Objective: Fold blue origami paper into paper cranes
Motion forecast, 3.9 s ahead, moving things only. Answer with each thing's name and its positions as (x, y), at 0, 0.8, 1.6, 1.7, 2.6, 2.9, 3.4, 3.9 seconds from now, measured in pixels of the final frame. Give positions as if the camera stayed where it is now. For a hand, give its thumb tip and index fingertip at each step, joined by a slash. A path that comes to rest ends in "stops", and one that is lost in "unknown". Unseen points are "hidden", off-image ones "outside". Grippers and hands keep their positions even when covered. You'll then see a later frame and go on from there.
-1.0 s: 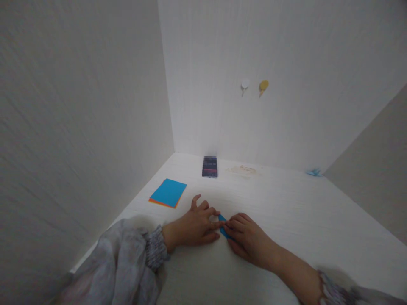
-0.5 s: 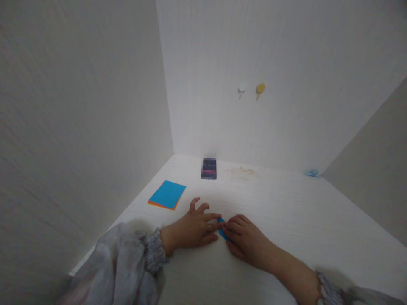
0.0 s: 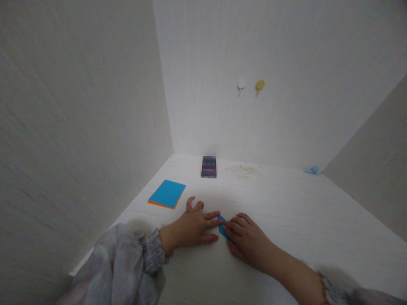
folded blue origami paper: (223, 228) (225, 228) (228, 230) (228, 230) (231, 234) (231, 235) (229, 226) (229, 221)
left hand: (217, 239)/(225, 223) (222, 237)/(225, 217) (221, 242)/(228, 225) (221, 245)/(229, 229) (222, 236)/(230, 232) (222, 240)/(229, 234) (225, 252)/(228, 238) (225, 250)/(232, 234)
right hand: (229, 242)/(220, 231) (230, 241)/(223, 230) (239, 243)/(228, 231) (237, 243)/(227, 232) (235, 243)/(231, 236) (235, 239)/(231, 236) (236, 220)/(233, 223) (232, 224)/(232, 218)

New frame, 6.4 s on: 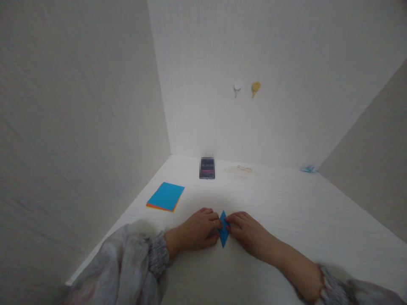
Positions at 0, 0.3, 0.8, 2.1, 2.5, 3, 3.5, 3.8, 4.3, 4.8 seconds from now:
folded blue origami paper: (224, 229) (224, 229) (226, 229) (227, 230) (227, 231) (226, 232) (226, 231) (227, 233) (230, 224) (224, 218)
left hand: (217, 236)/(224, 230) (220, 236)/(227, 229) (218, 232)/(225, 231) (218, 234)/(225, 236) (216, 243)/(228, 238) (216, 238)/(225, 236) (219, 233)/(231, 231) (224, 238)/(231, 231) (230, 232)/(231, 221) (227, 218)/(215, 208)
right hand: (232, 234)/(225, 232) (236, 234)/(225, 229) (241, 237)/(226, 229) (232, 234)/(229, 232) (230, 226)/(229, 227) (228, 225)/(226, 226) (230, 238)/(227, 229) (231, 239)/(233, 239) (237, 219)/(239, 221) (233, 215)/(229, 209)

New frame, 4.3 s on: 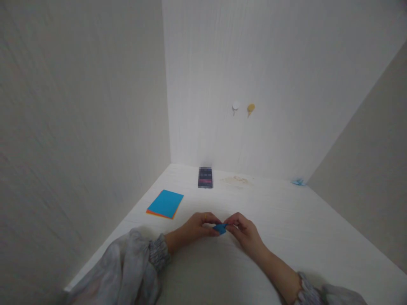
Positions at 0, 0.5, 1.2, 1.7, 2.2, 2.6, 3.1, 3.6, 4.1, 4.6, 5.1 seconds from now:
left hand: (219, 236)/(222, 226) (218, 224)/(209, 215) (217, 222)/(211, 207) (216, 224)/(211, 209) (222, 236)/(218, 222) (220, 230)/(221, 225) (218, 222)/(217, 217) (218, 226)/(215, 218) (216, 224)/(214, 219) (216, 224)/(214, 214) (216, 224)/(213, 216)
right hand: (226, 225)/(228, 226) (223, 220)/(221, 216) (222, 221)/(220, 220) (221, 222)/(225, 227) (221, 219)/(225, 225) (223, 218)/(223, 214) (223, 218)/(226, 222) (220, 221)/(220, 222) (220, 222)/(219, 225) stops

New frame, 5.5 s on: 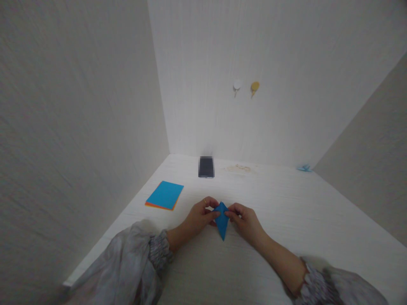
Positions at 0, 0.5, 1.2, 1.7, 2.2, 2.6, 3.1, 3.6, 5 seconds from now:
folded blue origami paper: (222, 220) (222, 219) (222, 217) (222, 216) (224, 215) (224, 213) (224, 211) (223, 205) (219, 202)
left hand: (222, 213)/(218, 208) (221, 214)/(218, 209) (220, 217)/(217, 211) (218, 218)/(219, 215) (218, 209)/(221, 203) (218, 210)/(221, 201) (219, 209)/(220, 199) (217, 206)/(217, 196) (214, 205)/(214, 194)
right hand: (227, 212)/(226, 216) (225, 219)/(224, 214) (224, 219)/(223, 217) (228, 219)/(222, 219) (229, 221)/(218, 215) (228, 219)/(220, 216) (225, 224)/(220, 216) (227, 216)/(221, 212) (223, 213)/(226, 215)

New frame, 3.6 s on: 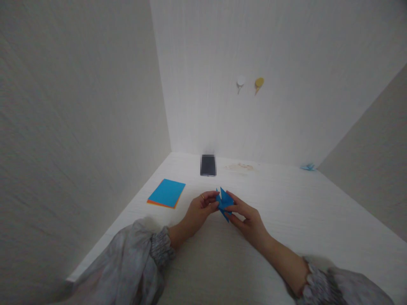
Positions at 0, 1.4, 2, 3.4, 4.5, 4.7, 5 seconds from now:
folded blue origami paper: (225, 203) (221, 200) (220, 207) (219, 211) stops
left hand: (219, 203)/(218, 194) (216, 203)/(216, 192) (218, 208)/(215, 199) (218, 217)/(219, 217) (222, 218)/(218, 220) stops
right hand: (229, 214)/(223, 210) (225, 212)/(228, 213) (224, 198)/(227, 198) (212, 175)/(219, 173) (218, 173)/(220, 175) unknown

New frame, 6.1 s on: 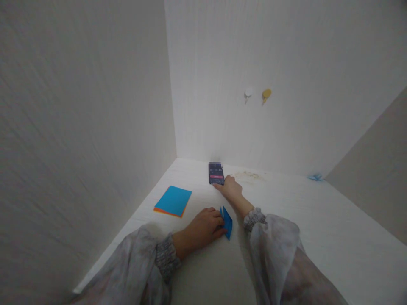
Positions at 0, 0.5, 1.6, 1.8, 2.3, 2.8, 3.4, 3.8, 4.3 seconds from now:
right hand: (215, 184)/(226, 181) (237, 221)/(232, 219) (232, 244)/(226, 240) (233, 242)/(228, 240) (235, 242)/(230, 243) (238, 244)/(231, 242) (233, 245)/(228, 236) (233, 242)/(228, 237) (233, 241)/(230, 240)

